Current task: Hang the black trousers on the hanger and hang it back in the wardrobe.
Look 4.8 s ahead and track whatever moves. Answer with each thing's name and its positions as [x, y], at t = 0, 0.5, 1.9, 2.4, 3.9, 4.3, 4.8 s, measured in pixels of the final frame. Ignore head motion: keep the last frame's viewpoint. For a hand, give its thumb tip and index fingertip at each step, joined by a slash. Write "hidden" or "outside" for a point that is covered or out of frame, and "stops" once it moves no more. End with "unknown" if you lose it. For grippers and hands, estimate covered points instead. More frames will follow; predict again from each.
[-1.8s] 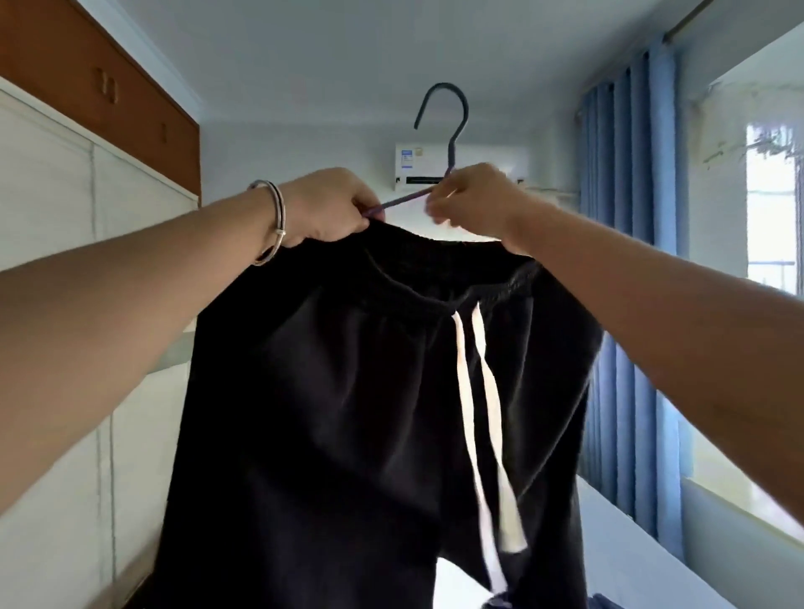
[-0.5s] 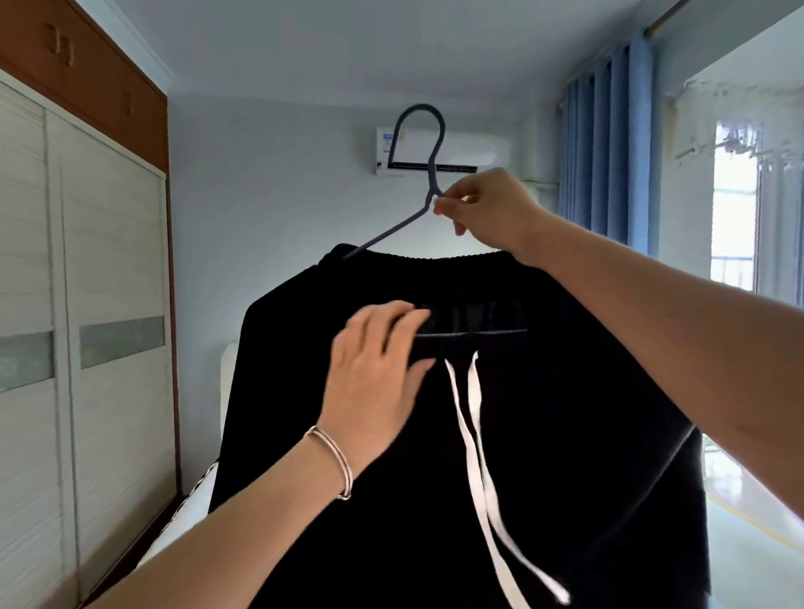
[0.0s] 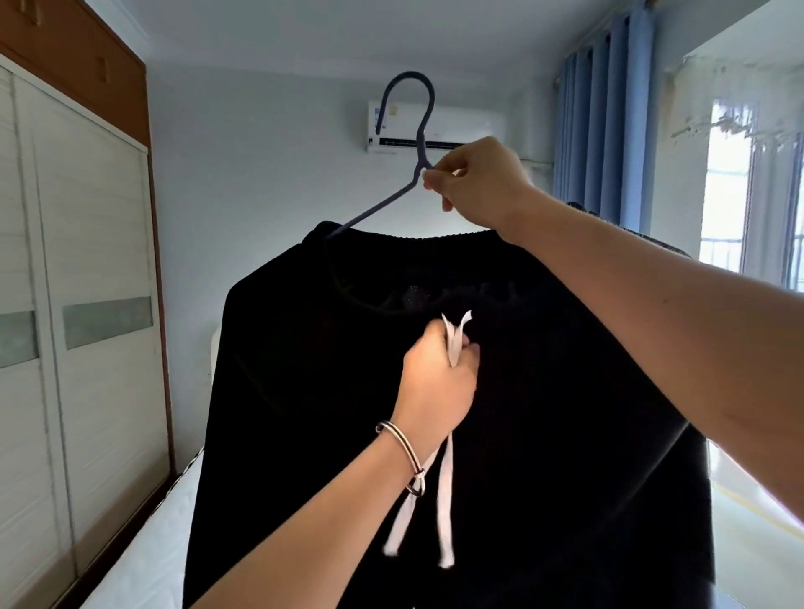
black drawstring trousers: [471, 433] [423, 425] [403, 434] [380, 428] hidden hidden hidden
purple hanger: [422, 170] [424, 189] [393, 199] [364, 151] hidden hidden hidden
left hand: [476, 340]/[472, 343] [544, 382]/[528, 379] [395, 216]/[396, 240] [372, 146]/[367, 187] unknown
right hand: [421, 165]/[423, 186] [427, 188]/[433, 208] [488, 209]/[501, 195] [483, 161]/[490, 205] unknown

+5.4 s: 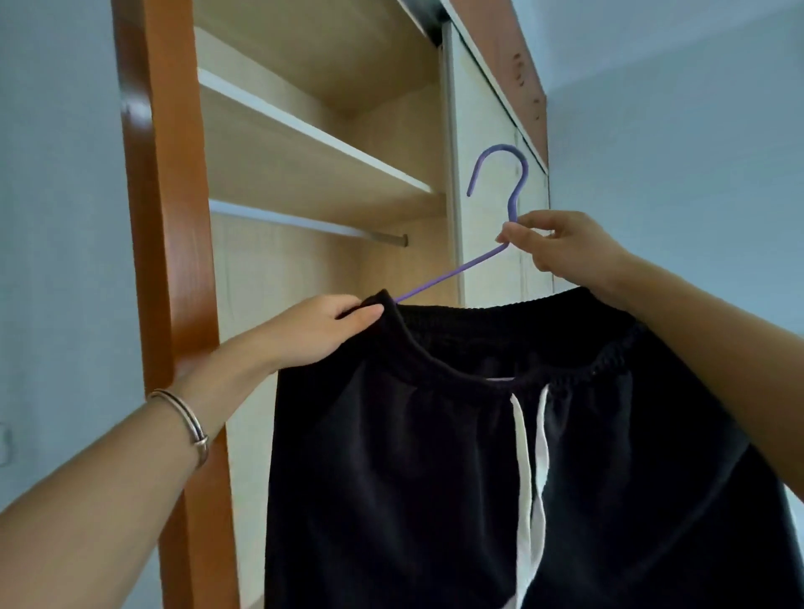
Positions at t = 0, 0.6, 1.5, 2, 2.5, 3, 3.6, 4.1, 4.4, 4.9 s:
black drawstring trousers: [509, 471] [463, 433] [340, 347] [243, 339] [198, 402] [176, 430] [160, 446] [157, 452] [167, 456] [180, 551]
purple hanger: [511, 232] [434, 280] [307, 228] [251, 212] [223, 245] hidden hidden hidden hidden hidden
left hand: [384, 301]/[376, 331] [420, 296]/[422, 308] [300, 238]/[286, 245] [265, 225]/[262, 233] [209, 264]/[217, 266] [275, 526]/[253, 503] [241, 601]/[235, 580] [208, 606]/outside outside outside
right hand: [502, 218]/[496, 243] [455, 268]/[450, 285] [391, 268]/[390, 271] [287, 250]/[285, 252] [229, 300]/[230, 291] [227, 507]/[221, 514] [232, 574]/[240, 583] [212, 544]/[215, 561] [227, 570]/[256, 560] outside

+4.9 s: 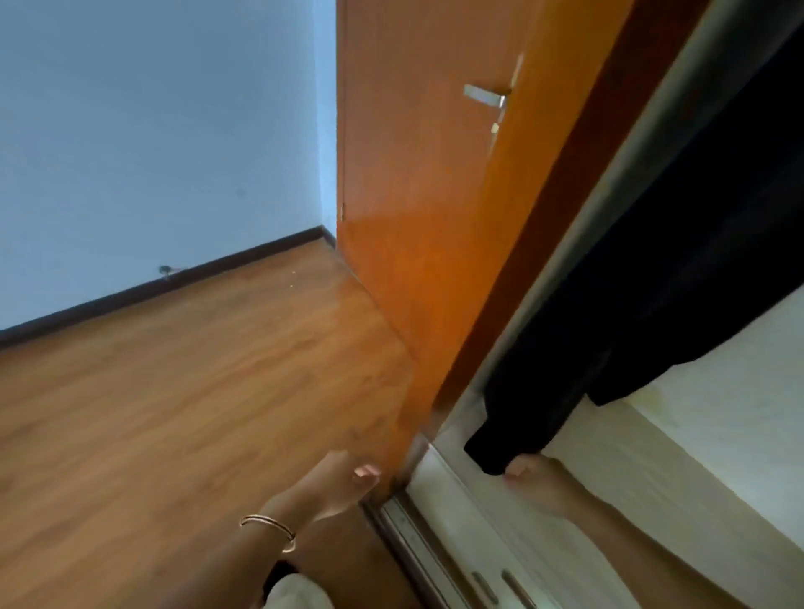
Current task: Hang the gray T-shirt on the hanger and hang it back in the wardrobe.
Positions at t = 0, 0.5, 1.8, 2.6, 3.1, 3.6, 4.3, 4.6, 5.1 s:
left hand: [372, 471]/[382, 468] outside outside outside outside unknown
right hand: [501, 472]/[506, 483] [263, 448]/[264, 454] outside unknown

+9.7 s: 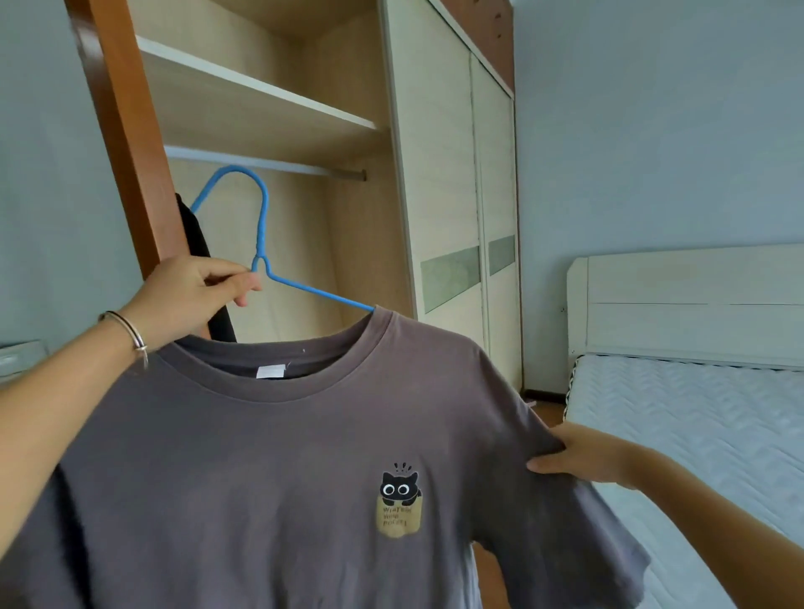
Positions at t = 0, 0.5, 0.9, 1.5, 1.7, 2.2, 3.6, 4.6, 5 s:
gray T-shirt: [295, 483] [360, 452] [354, 411] [352, 390] [357, 370] [377, 304] [338, 270] [336, 282] [327, 303]
blue hanger: [260, 260] [337, 275] [379, 287] [376, 273] [384, 265] [354, 234] [309, 197] [309, 197] hidden
left hand: [256, 271]/[262, 285] [334, 285]/[330, 305] [386, 297]/[384, 308] [334, 311]/[340, 314] [342, 296]/[348, 295] [349, 244]/[351, 250] [332, 239]/[318, 231] [371, 348]/[370, 348] [363, 393]/[362, 395]
right hand: [523, 468]/[517, 464] [658, 503]/[661, 521] [451, 315]/[455, 308] [386, 282]/[390, 289] [392, 275]/[396, 279] [379, 244]/[374, 242] [339, 221]/[336, 218] [368, 346]/[369, 347] [366, 365]/[368, 369]

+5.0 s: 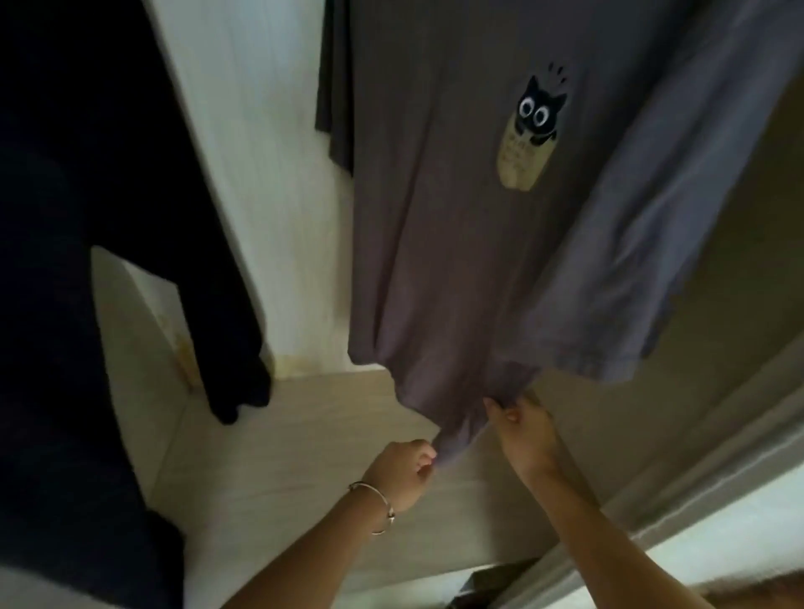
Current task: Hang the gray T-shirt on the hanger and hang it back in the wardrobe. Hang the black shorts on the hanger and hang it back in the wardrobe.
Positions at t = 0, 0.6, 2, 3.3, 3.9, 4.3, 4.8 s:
gray T-shirt: [502, 195] [363, 378] hidden hidden hidden hidden hidden
left hand: [430, 459]/[435, 453] outside unknown
right hand: [490, 397]/[492, 408] outside unknown

